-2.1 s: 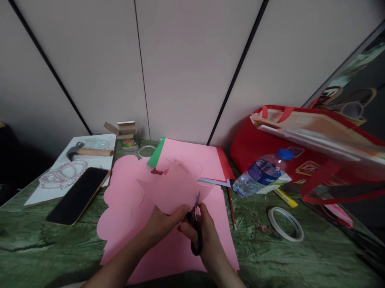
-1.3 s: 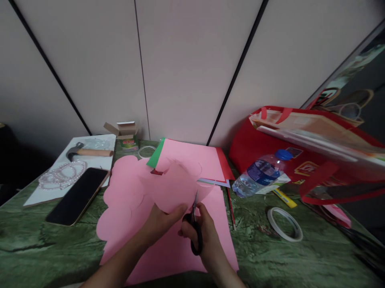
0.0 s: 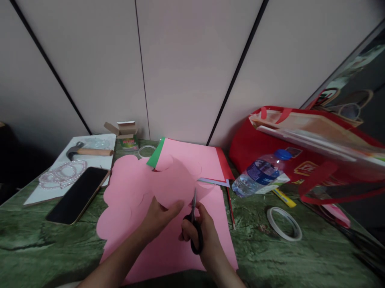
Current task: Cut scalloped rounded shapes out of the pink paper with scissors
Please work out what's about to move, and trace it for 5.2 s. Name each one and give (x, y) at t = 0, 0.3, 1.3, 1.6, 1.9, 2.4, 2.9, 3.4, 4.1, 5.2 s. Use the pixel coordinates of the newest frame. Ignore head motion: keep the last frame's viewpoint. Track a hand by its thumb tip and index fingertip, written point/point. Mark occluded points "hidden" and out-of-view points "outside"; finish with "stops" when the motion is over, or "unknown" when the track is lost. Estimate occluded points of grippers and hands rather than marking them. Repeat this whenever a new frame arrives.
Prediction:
left hand: (181, 200)/(184, 198) (181, 200)/(184, 195) (186, 205)/(187, 206) (186, 205)/(186, 201) (187, 205)/(187, 201) (187, 206)/(189, 202) (187, 206)/(188, 204) (186, 206)/(187, 206) (187, 205)/(187, 198) (186, 206)/(185, 203)
right hand: (180, 219)/(189, 205) (179, 219)/(188, 204) (176, 225)/(186, 208) (177, 227)/(186, 207) (176, 228)/(186, 209) (175, 229)/(185, 207) (176, 227)/(185, 208) (178, 224)/(185, 208) (177, 227)/(185, 210) (178, 222)/(186, 207)

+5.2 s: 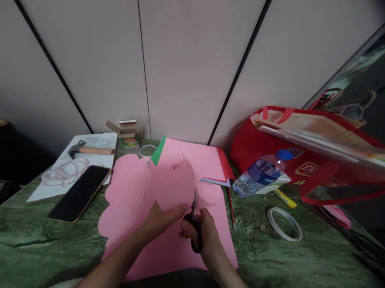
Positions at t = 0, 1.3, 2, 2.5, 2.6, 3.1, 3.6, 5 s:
left hand: (187, 204)/(186, 202) (185, 205)/(186, 192) (182, 203)/(184, 192) (182, 201)/(177, 205) (182, 199)/(177, 205) (184, 199)/(184, 195) (186, 205)/(189, 202) (188, 207)/(188, 201)
right hand: (179, 220)/(187, 206) (177, 223)/(183, 202) (179, 220)/(188, 201) (180, 221)/(191, 199) (180, 221)/(190, 200) (177, 222)/(186, 201) (178, 224)/(183, 219) (179, 224)/(185, 220)

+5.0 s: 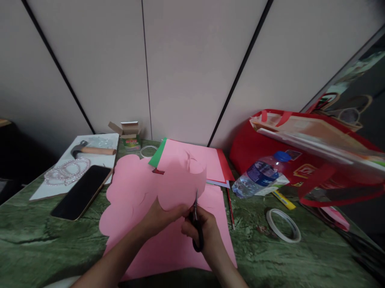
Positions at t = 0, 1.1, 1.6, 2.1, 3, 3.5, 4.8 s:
left hand: (188, 206)/(188, 201) (182, 203)/(178, 204) (182, 196)/(182, 203) (188, 205)/(188, 198) (187, 206)/(188, 193) (186, 206)/(185, 189) (182, 203)/(185, 191)

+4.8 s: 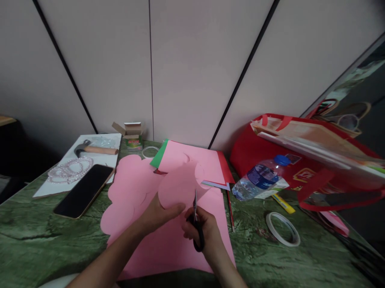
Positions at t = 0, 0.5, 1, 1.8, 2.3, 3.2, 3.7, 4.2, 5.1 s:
left hand: (183, 203)/(186, 191) (182, 198)/(184, 197) (191, 209)/(192, 211) (187, 204)/(188, 198) (187, 212)/(191, 194) (186, 213)/(191, 198) (186, 212)/(190, 197) (186, 213)/(191, 210) (182, 207)/(186, 202)

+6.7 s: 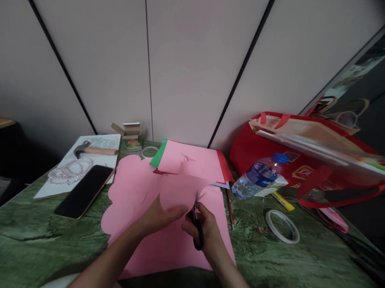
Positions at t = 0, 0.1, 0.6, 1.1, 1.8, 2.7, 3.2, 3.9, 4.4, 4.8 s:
left hand: (186, 205)/(187, 189) (186, 205)/(186, 189) (184, 204)/(187, 194) (183, 204)/(184, 191) (183, 201)/(184, 196) (186, 198)/(185, 208) (187, 203)/(184, 214) stops
right hand: (178, 226)/(187, 214) (178, 225)/(187, 215) (179, 221)/(188, 214) (179, 221)/(187, 216) (181, 220)/(188, 217) (179, 217)/(187, 218) (181, 221)/(188, 209) stops

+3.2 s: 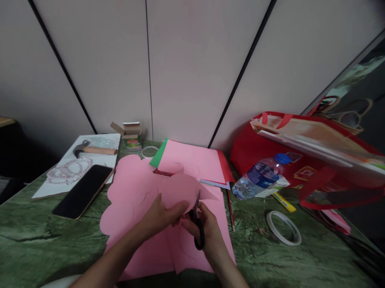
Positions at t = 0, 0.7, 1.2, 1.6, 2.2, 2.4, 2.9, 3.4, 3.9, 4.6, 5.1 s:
right hand: (180, 223)/(188, 210) (181, 221)/(189, 211) (181, 221)/(189, 216) (181, 221)/(189, 216) (181, 220)/(191, 216) (181, 220)/(191, 216) (182, 219)/(191, 218) (179, 221)/(187, 215) (180, 224)/(187, 209) (179, 224)/(187, 216) (180, 224)/(184, 214)

